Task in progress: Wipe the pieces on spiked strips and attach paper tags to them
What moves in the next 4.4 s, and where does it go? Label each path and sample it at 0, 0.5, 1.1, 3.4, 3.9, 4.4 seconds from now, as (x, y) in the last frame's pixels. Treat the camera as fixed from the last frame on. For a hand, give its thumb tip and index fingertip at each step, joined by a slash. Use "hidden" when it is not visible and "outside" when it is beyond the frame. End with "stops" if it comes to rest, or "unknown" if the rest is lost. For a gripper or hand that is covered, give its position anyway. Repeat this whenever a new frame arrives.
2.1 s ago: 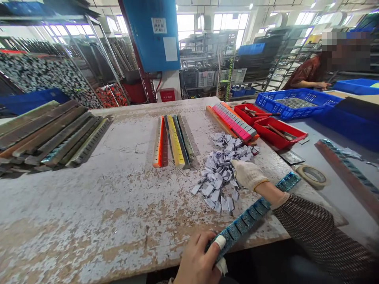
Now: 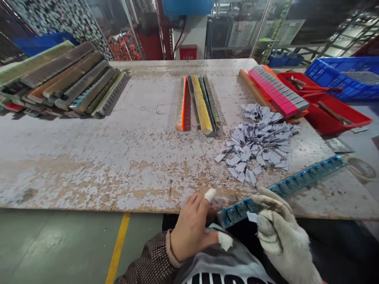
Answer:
blue glittery slotted strip: (283, 189) (289, 185) (286, 183) (324, 185) stops
small white paper tag: (252, 217) (246, 213) (243, 209) hidden hidden hidden
small white paper tag: hidden hidden hidden (263, 200) (258, 205) (259, 210)
left hand: (235, 238)/(222, 206) (236, 224)/(229, 213) (235, 224)/(228, 213) (276, 213)/(262, 200) (263, 219)/(240, 217) (262, 205)/(235, 211)
right hand: (257, 222)/(251, 218) (248, 212)/(244, 208) (242, 213)/(245, 213) (282, 205)/(276, 204) (274, 207)/(274, 208) (272, 212)/(274, 215)

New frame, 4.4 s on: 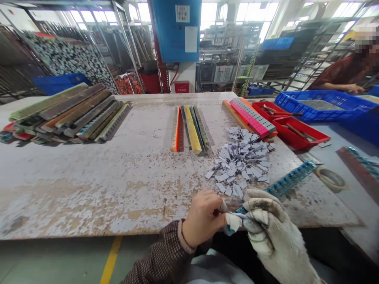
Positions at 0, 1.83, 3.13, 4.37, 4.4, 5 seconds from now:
blue glittery slotted strip: (277, 190) (262, 187) (273, 183) (268, 184) (268, 183) (275, 181)
small white paper tag: (238, 216) (257, 212) hidden (242, 218) stops
small white paper tag: hidden hidden (264, 238) (248, 215) (249, 214) hidden
left hand: (238, 210)/(221, 219) (226, 213)/(228, 207) (267, 246)/(243, 245) (228, 192)/(227, 190) (227, 192)/(227, 190) (257, 214)/(247, 210)
right hand: (250, 218)/(249, 219) (259, 206)/(258, 209) unknown

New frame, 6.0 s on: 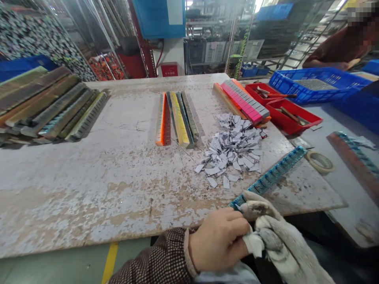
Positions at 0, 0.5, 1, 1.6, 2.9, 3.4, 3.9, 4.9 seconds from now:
blue glittery slotted strip: (265, 183) (263, 179) (259, 178) (249, 177) (261, 173) stops
small white paper tag: (258, 237) (249, 203) (247, 202) (245, 199) hidden hidden hidden hidden
small white paper tag: hidden hidden (231, 177) (222, 199) (244, 206) (281, 254) (266, 210) hidden
left hand: (259, 241)/(243, 246) (231, 179)/(232, 176) (228, 184)/(227, 184) (222, 210)/(223, 208) (247, 211)/(239, 204) (292, 274)/(252, 265) (255, 214)/(245, 214) (241, 199)/(246, 198)
right hand: (260, 223)/(249, 208) (249, 197)/(248, 196) (248, 197)/(246, 197) (249, 193)/(244, 195) (255, 203)/(249, 196) unknown

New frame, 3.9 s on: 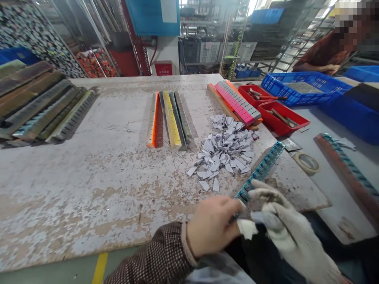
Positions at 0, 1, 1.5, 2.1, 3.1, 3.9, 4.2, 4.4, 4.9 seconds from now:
blue glittery slotted strip: (253, 182) (253, 182) (253, 182) (253, 182) (234, 198) (233, 211) stops
small white paper tag: (257, 216) hidden hidden hidden (231, 206) stops
small white paper tag: hidden (246, 198) (252, 230) (254, 238) (237, 200) hidden hidden hidden hidden
small white paper tag: hidden hidden hidden hidden (207, 168) (230, 223) (237, 248) outside (258, 253)
left hand: (246, 220)/(237, 220) (232, 206)/(237, 205) (262, 238)/(230, 242) (260, 243)/(237, 250) (208, 181)/(210, 177) (237, 228)/(226, 213) (247, 246)/(218, 250) outside (261, 257)/(235, 256)
right hand: (257, 211)/(253, 209) (247, 196)/(241, 198) (251, 219)/(246, 215) (251, 218)/(245, 217) (241, 199)/(240, 200) (243, 204)/(240, 204) (247, 229)/(242, 225) unknown

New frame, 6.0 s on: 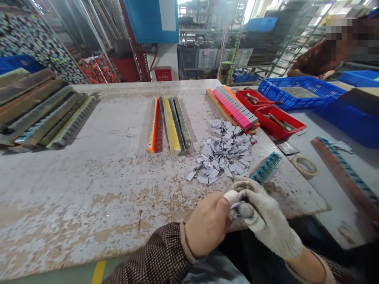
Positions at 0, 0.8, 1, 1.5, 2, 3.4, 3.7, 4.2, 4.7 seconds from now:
blue glittery slotted strip: (253, 181) (253, 181) (253, 181) (238, 207) (228, 213) (226, 205) (226, 205) (219, 212) (218, 216)
small white paper tag: (236, 205) (257, 227) (251, 224) (256, 193) (243, 200) hidden (226, 198) stops
small white paper tag: hidden hidden hidden hidden (207, 180) (229, 200) (247, 195) (242, 197) (241, 199)
left hand: (227, 211)/(235, 200) (257, 227)/(231, 237) (252, 226)/(231, 236) (205, 183)/(209, 180) (205, 187)/(207, 186) (236, 214)/(217, 221) (221, 202)/(216, 199) (213, 176)/(216, 172) (211, 183)/(213, 180)
right hand: (241, 202)/(238, 201) (264, 228)/(262, 216) (256, 224)/(252, 220) (258, 193)/(257, 194) (244, 196)/(241, 196) (240, 205)/(227, 197) (257, 195)/(244, 185) (245, 194)/(237, 191) (242, 194)/(237, 196)

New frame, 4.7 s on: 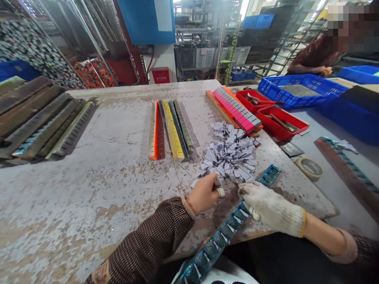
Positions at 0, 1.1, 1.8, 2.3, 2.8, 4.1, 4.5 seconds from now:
blue glittery slotted strip: (228, 229) (239, 208) (229, 222) (230, 223) (227, 225) (242, 209) (241, 209)
small white paper tag: (249, 207) hidden (238, 215) (238, 215) (238, 215) hidden hidden
small white paper tag: (218, 183) (262, 253) (254, 203) (253, 203) (251, 204) (246, 209) (246, 209)
small white paper tag: hidden hidden hidden hidden (224, 189) (254, 204) (253, 206)
left hand: (217, 191)/(219, 189) (271, 268)/(235, 265) (224, 201)/(227, 197) (224, 204)/(228, 202) (227, 197)/(227, 193) (223, 221)/(231, 217) (221, 220)/(230, 216)
right hand: (250, 202)/(244, 204) (255, 235)/(245, 229) (258, 201)/(256, 203) (254, 199)/(250, 199) (252, 199)/(246, 197) (255, 199)/(253, 204) (254, 201)/(248, 196)

